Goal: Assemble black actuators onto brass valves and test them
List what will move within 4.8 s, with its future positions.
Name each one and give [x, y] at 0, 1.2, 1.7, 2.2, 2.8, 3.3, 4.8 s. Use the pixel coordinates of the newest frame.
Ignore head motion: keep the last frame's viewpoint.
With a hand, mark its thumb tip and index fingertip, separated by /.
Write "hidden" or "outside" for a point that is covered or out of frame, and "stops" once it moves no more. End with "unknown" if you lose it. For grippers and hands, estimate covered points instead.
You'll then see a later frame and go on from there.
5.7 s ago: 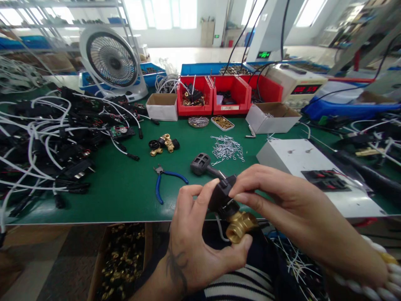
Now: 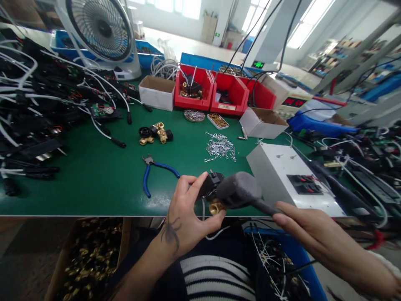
dark grey mallet: [246, 194] [335, 167] [241, 192] [321, 168] [248, 187] hidden hidden
right hand: [283, 214]/[294, 234] [298, 201]/[297, 233] [276, 209]/[286, 235] [292, 197]/[292, 229] [270, 203]/[282, 228] unknown

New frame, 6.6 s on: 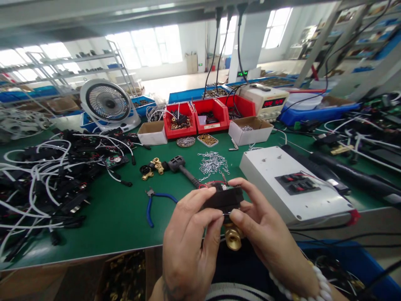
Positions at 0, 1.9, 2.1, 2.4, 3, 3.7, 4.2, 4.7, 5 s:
black actuator with brass valve: [228, 211] hidden hidden hidden [226, 217] [225, 221] stops

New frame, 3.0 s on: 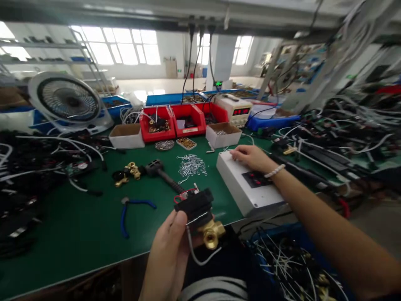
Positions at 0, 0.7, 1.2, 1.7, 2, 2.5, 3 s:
left hand: [183, 205]/[192, 200] [181, 209]/[196, 201] [181, 208]/[195, 201] [180, 210]/[194, 201] [181, 212]/[194, 203] [204, 229]/[191, 200] [214, 232]/[188, 199]

